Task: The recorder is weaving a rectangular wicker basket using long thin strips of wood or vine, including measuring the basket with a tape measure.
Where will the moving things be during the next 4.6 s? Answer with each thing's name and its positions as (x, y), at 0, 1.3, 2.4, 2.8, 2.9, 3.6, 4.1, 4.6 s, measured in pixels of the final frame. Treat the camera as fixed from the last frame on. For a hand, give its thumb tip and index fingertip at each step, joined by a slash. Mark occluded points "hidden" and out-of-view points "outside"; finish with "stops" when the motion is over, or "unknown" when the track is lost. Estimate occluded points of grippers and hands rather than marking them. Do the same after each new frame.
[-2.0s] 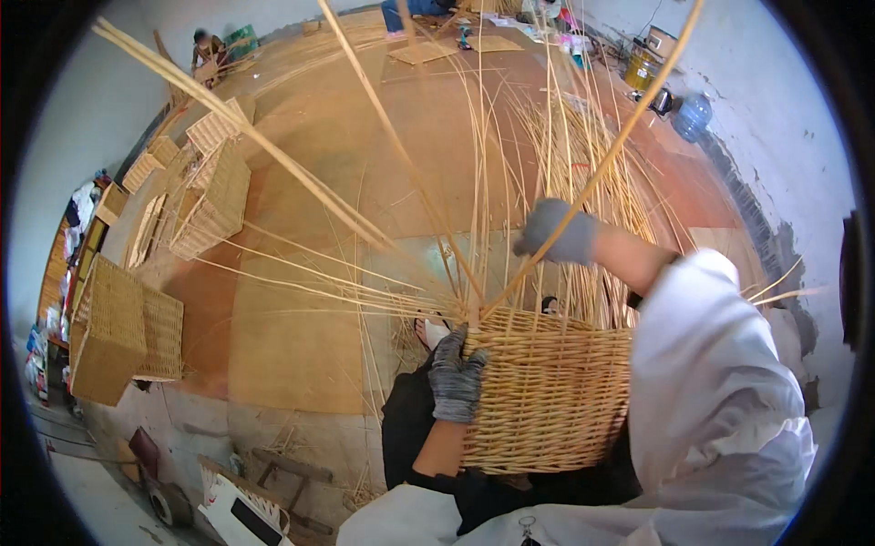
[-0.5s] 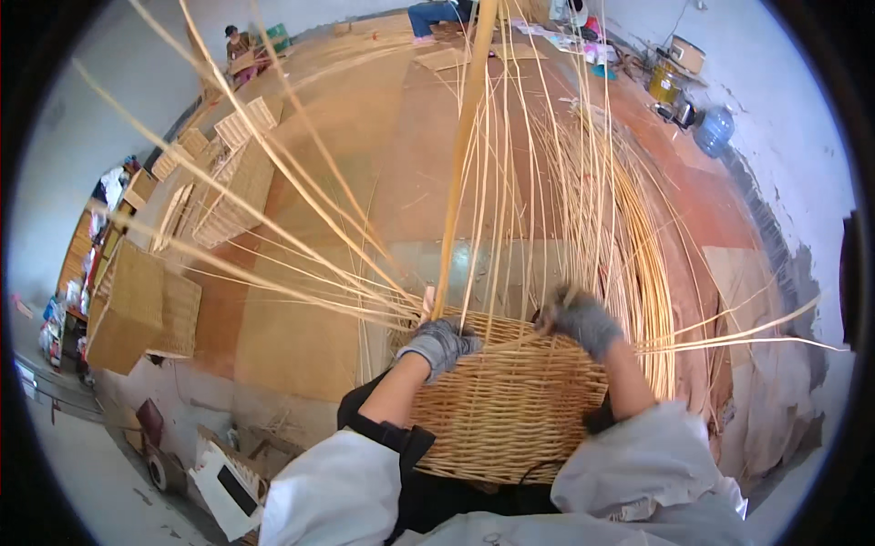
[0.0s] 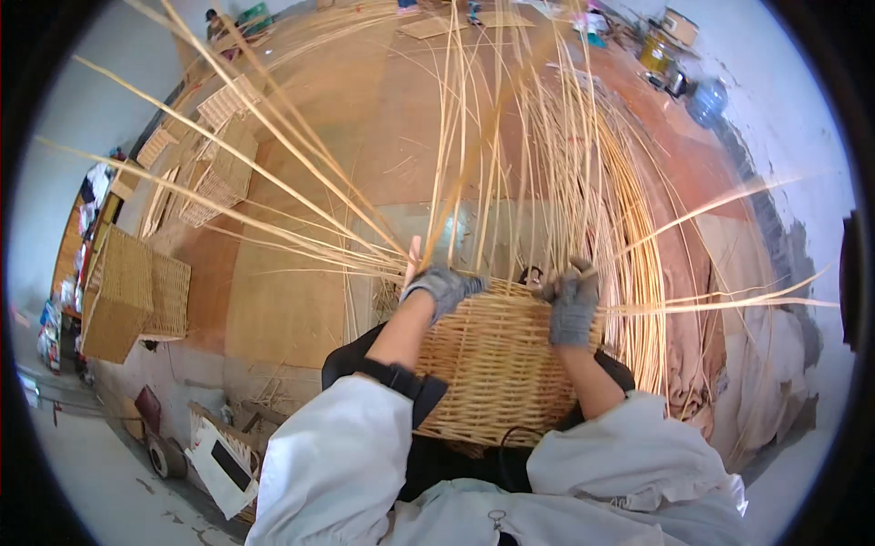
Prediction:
unfinished rectangular wicker basket: (495, 362) (504, 357) (519, 348) (505, 345) (514, 344) (514, 354) (500, 356) (488, 361)
left hand: (475, 290)/(452, 282) (585, 297)/(563, 281) (623, 318)/(605, 306) (681, 328)/(667, 329) (650, 316)/(641, 314) (540, 303)/(530, 272) (426, 309)/(412, 295) (431, 284)/(425, 270)
right hand: (559, 260)/(557, 253) (659, 287)/(671, 281) (680, 323)/(676, 318) (605, 297)/(601, 292) (611, 298)/(604, 295) (608, 302)/(612, 299) (345, 313)/(354, 283) (523, 297)/(522, 298)

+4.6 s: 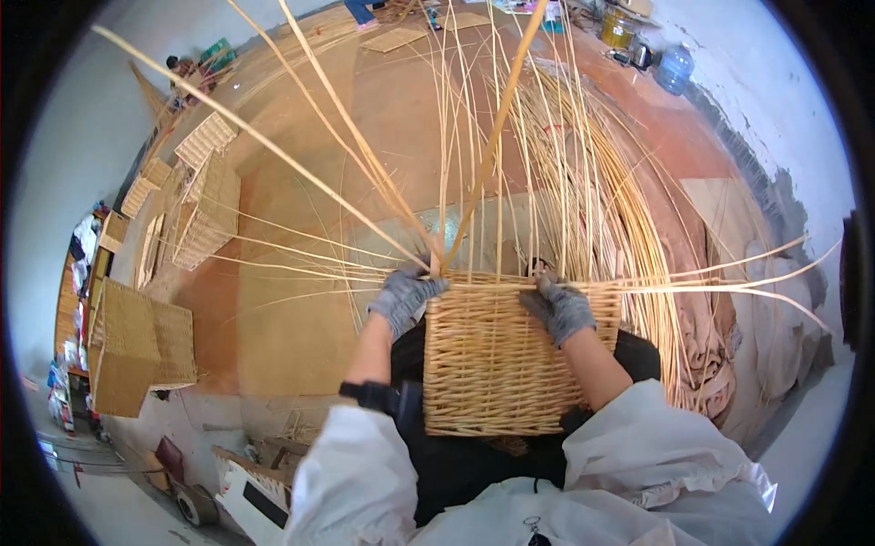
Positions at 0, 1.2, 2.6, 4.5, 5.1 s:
unfinished rectangular wicker basket: (513, 355) (512, 347) (522, 351) (470, 386) (479, 354)
left hand: (443, 287)/(434, 274) (466, 281)/(454, 282) (510, 275)/(481, 285) (481, 342)/(451, 309) (427, 308)/(435, 314)
right hand: (536, 285)/(535, 286) (564, 249)/(561, 252) (573, 221)/(585, 203) (513, 352)/(495, 351) (268, 229)/(278, 232)

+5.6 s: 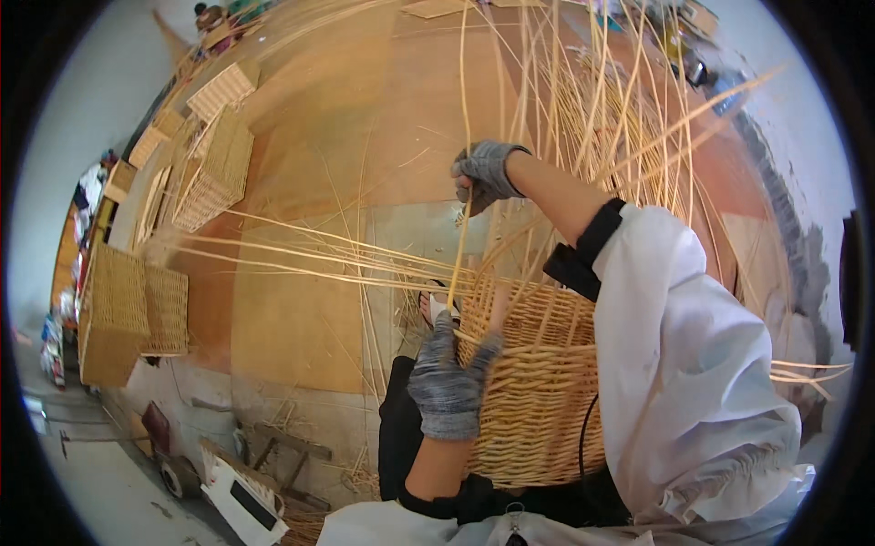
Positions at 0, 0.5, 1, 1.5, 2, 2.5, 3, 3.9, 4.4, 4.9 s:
unfinished rectangular wicker basket: (536, 389) (565, 401) (568, 423) (569, 438) (578, 430) (558, 418) (586, 437) (581, 437) (566, 412) (574, 431)
left hand: (489, 347)/(454, 326) (521, 371)/(497, 327) (481, 356)/(483, 342) (489, 372)/(469, 356) (505, 365)/(507, 331) (548, 340)/(520, 337) (580, 342)/(522, 325) (638, 336)/(589, 327) (667, 359)/(640, 358) (672, 418)/(666, 374)
right hand: (447, 175)/(451, 178) (679, 248)/(633, 263) (658, 335)/(650, 345) (606, 341)/(596, 357) (618, 366)/(611, 372) (574, 230)/(583, 178) (691, 355)/(689, 347) (679, 369)/(700, 349) (719, 283)/(721, 276) (680, 382)/(689, 353)

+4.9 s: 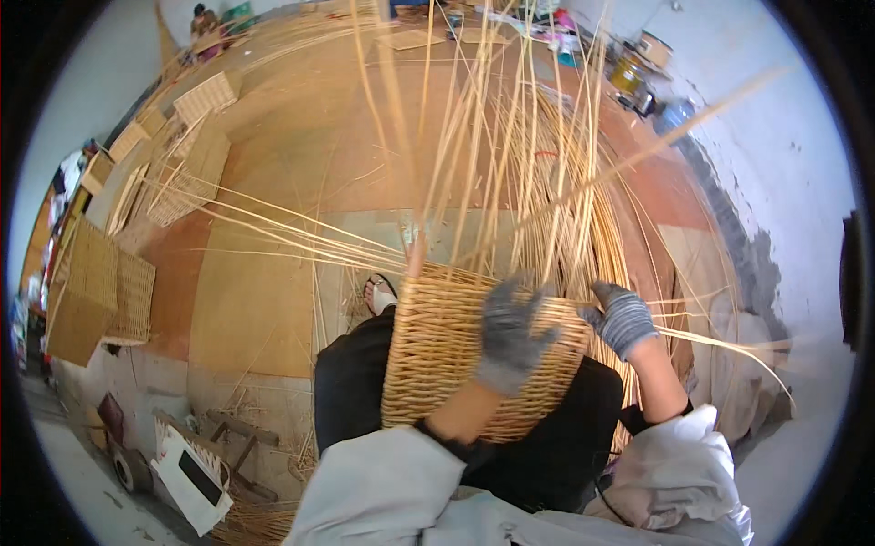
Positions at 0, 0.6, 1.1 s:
unfinished rectangular wicker basket: (476, 355) (433, 345) (461, 370)
left hand: (560, 332)/(542, 289) (430, 302)/(409, 267) (432, 304)/(411, 280)
right hand: (574, 316)/(581, 295) (392, 159)/(395, 169) (360, 287)/(373, 282)

